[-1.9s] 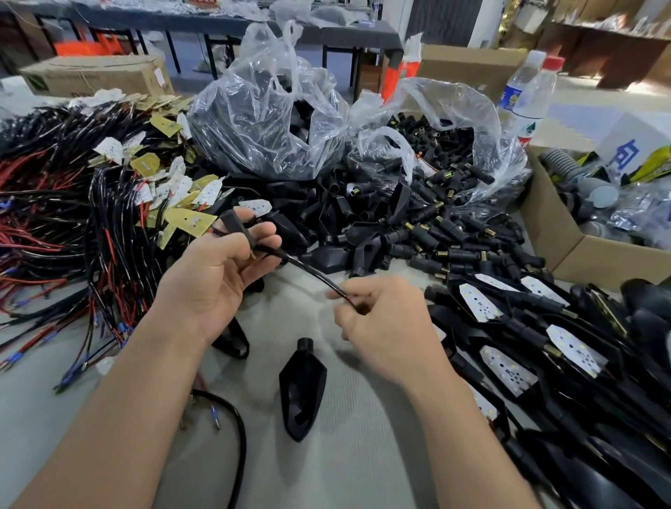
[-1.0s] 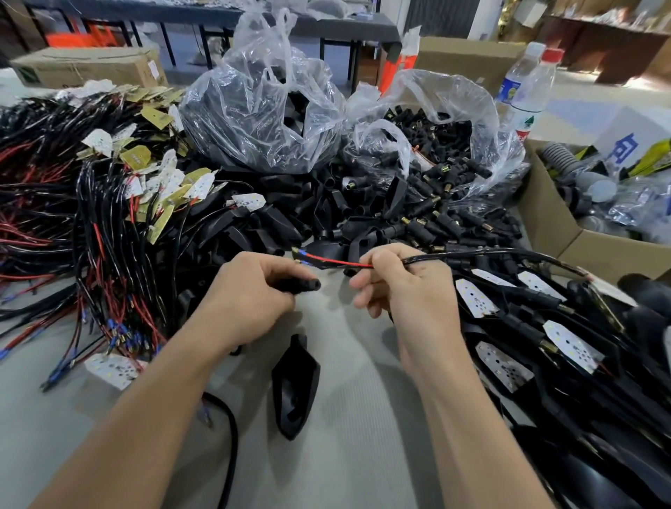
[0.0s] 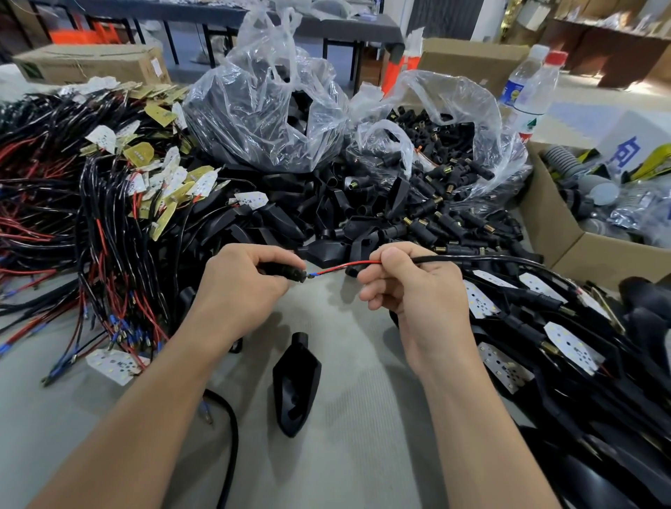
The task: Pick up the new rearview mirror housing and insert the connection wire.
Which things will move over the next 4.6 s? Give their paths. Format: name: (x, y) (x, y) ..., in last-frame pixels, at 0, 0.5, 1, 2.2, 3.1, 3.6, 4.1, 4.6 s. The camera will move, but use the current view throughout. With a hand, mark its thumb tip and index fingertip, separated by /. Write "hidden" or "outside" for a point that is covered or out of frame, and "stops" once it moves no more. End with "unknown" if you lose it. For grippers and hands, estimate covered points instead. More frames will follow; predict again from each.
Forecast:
black cable with LED board and red lead: (461, 258) (453, 255) (446, 224) (361, 277) (485, 252) (469, 235) (432, 234) (424, 235)
black mirror housing: hidden hidden hidden (301, 244) (365, 308) (354, 311) (335, 282) (330, 278)
left hand: (279, 284)/(309, 260) (320, 305)/(337, 257) (323, 291)/(336, 304) (309, 251)/(313, 242) (360, 303)/(388, 292) (368, 304)/(358, 317) (340, 243)/(311, 290) (335, 247)/(348, 269)
right hand: (384, 257)/(372, 262) (369, 267)/(358, 282) (447, 205)/(438, 200) (340, 261)/(335, 276) (496, 221)/(516, 214) (479, 211)/(480, 207) (435, 230)/(423, 235) (432, 229)/(424, 233)

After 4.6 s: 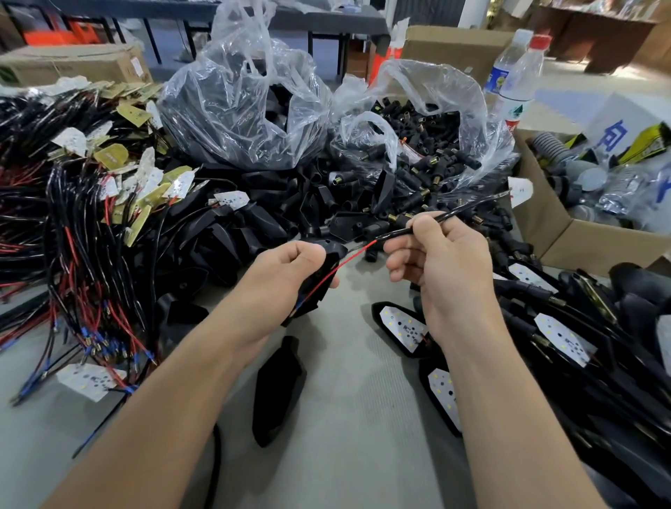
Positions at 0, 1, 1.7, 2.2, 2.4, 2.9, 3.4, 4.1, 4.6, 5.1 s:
black cable with LED board and red lead: (409, 230) (417, 219) (317, 220) (304, 263) (345, 248) (347, 288) (348, 286) (336, 289) (344, 281) (345, 282)
black mirror housing: (315, 278) (309, 281) (292, 238) (203, 217) (235, 221) (293, 234) (285, 230) (258, 223) (258, 223) (284, 233)
left hand: (317, 246)/(333, 268) (328, 252)/(336, 251) (264, 209)/(310, 217) (168, 198)/(201, 195) (203, 200)/(228, 199) (264, 206)/(289, 194) (256, 205)/(272, 193) (227, 203)/(240, 190) (234, 202)/(253, 195) (255, 208)/(278, 210)
right hand: (417, 223)/(409, 227) (410, 219)/(397, 224) (298, 260)/(316, 225) (363, 282)/(340, 277) (394, 255)/(383, 259) (336, 272)/(315, 245) (328, 276)/(326, 272) (305, 280)/(318, 282) (321, 262)/(319, 285) (331, 257)/(318, 286)

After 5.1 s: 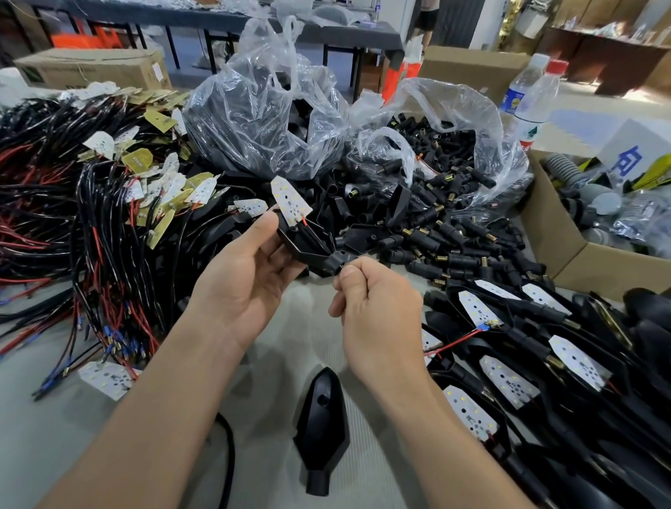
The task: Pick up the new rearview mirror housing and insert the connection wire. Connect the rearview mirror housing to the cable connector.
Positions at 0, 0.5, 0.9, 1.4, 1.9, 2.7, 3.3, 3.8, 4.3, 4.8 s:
black cable with LED board and red lead: (362, 294) (360, 291) (351, 307) (359, 310) (359, 310) (373, 238) (426, 259) (415, 254) (337, 276) (312, 298)
black mirror housing: (305, 244) (313, 248) (280, 236) (279, 243) (275, 245) (256, 233) (337, 325) (402, 353) (421, 411) (413, 414)
left hand: (278, 218)/(300, 221) (281, 224)/(307, 227) (259, 212)/(277, 211) (274, 222)/(286, 211) (277, 229)/(281, 218) (258, 216)/(258, 210) (349, 349)/(371, 308) (412, 349)/(405, 341) (298, 226)/(314, 226) (268, 226)/(275, 220)
right hand: (349, 268)/(335, 297) (356, 265)/(341, 278) (343, 277)/(332, 300) (338, 274)/(341, 300) (324, 283)/(331, 302) (382, 246)/(390, 221) (444, 235)/(475, 218) (409, 245)/(399, 229) (358, 305)/(336, 295) (328, 324)/(324, 343)

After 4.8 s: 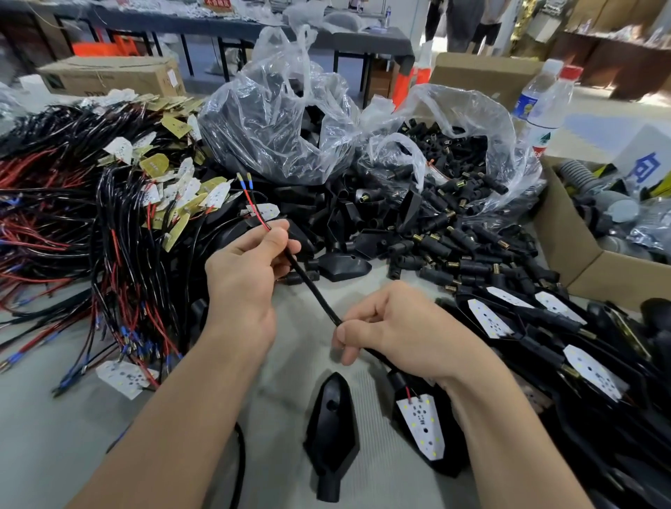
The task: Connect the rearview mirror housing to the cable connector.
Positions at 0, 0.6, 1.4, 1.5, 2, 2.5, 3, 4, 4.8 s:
black cable with LED board and red lead: (323, 302) (305, 327) (345, 372) (344, 371) (345, 372) (344, 369) (352, 360) (354, 357) (356, 351)
black connector with brass tip: (304, 277) (341, 271) (395, 262) (398, 262) (408, 257) (402, 260) (394, 259) (375, 264) (348, 259)
black mirror housing: (424, 422) (436, 438) (453, 461) stops
left hand: (280, 231)/(288, 225) (273, 239)/(288, 232) (336, 280)/(343, 275) (335, 279)/(340, 276) (342, 278)/(354, 276) (333, 273)/(344, 274) (354, 292)/(353, 265) (361, 285)/(376, 249) (356, 277)/(364, 265)
right hand: (339, 329)/(334, 348) (298, 284)/(301, 279) (390, 269)/(388, 239) (391, 266)/(396, 248) (405, 256)/(414, 244) (395, 273)/(408, 247) (384, 270)/(397, 249) (368, 268)/(367, 262) (402, 247)/(406, 214)

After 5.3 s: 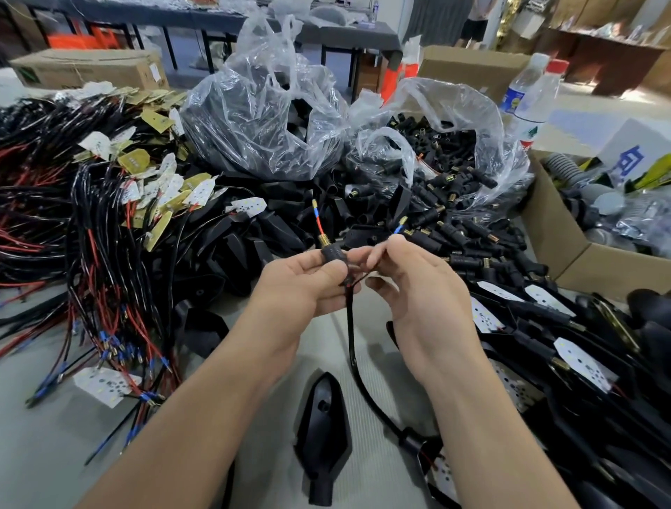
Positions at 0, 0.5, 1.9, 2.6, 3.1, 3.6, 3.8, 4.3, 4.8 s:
black cable with LED board and red lead: (353, 357) (328, 372) (326, 380) (330, 375) (333, 372) (333, 372) (336, 372) (326, 372) (336, 371)
black connector with brass tip: (334, 255) (323, 249) (333, 250) (336, 251) (320, 237) (327, 241) (327, 241) (327, 234) (321, 237)
left hand: (342, 266)/(357, 256) (329, 254)/(340, 254) (336, 258)/(345, 250) (340, 257)/(355, 251) (322, 241)/(346, 239) (328, 244)/(352, 238) (328, 245)/(352, 238) (331, 238)/(356, 244) (332, 244)/(339, 239)
right hand: (380, 248)/(370, 272) (350, 285)/(349, 290) (362, 291)/(374, 315) (353, 270)/(352, 293) (363, 268)/(327, 285) (351, 263)/(327, 287) (347, 262)/(328, 284) (345, 269)/(314, 281) (350, 257)/(331, 283)

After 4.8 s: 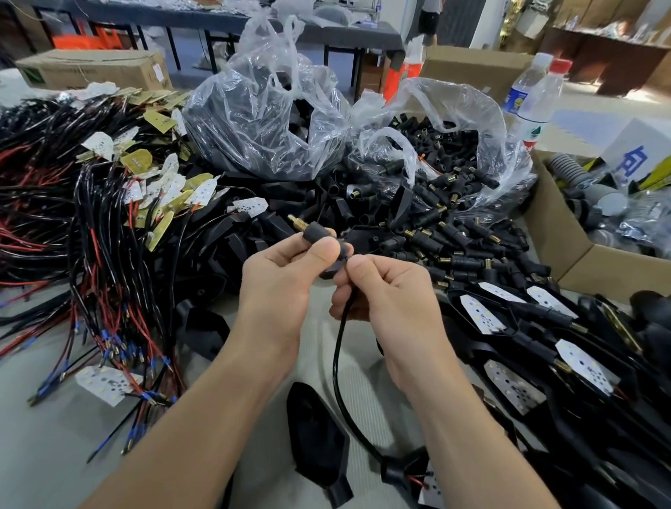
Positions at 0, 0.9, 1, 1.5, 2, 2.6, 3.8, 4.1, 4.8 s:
black cable with LED board and red lead: (335, 373) (329, 370) (322, 366) (329, 362) (333, 364) (317, 330) (286, 239) (267, 232) (243, 225)
black connector with brass tip: (321, 238) (326, 252) (320, 248) (329, 258) (334, 270) (283, 289) (322, 278) (305, 269) (294, 263)
black mirror housing: (419, 480) (419, 480) (419, 480) (419, 480) (419, 480) hidden (359, 359) (345, 338) (344, 308)
left hand: (333, 245)/(339, 240) (342, 262)/(339, 249) (340, 255)/(337, 245) (337, 266)/(340, 255) (310, 243)/(325, 244) (236, 204)/(252, 211) (313, 252)/(329, 249) (290, 239)/(305, 233) (274, 234)/(287, 229)
right hand: (350, 258)/(331, 285) (351, 271)/(353, 290) (348, 268)/(344, 286) (345, 278)/(341, 295) (340, 293)/(335, 277) (275, 304)/(298, 317) (325, 303)/(325, 318) (326, 316)/(316, 297) (358, 292)/(356, 302)

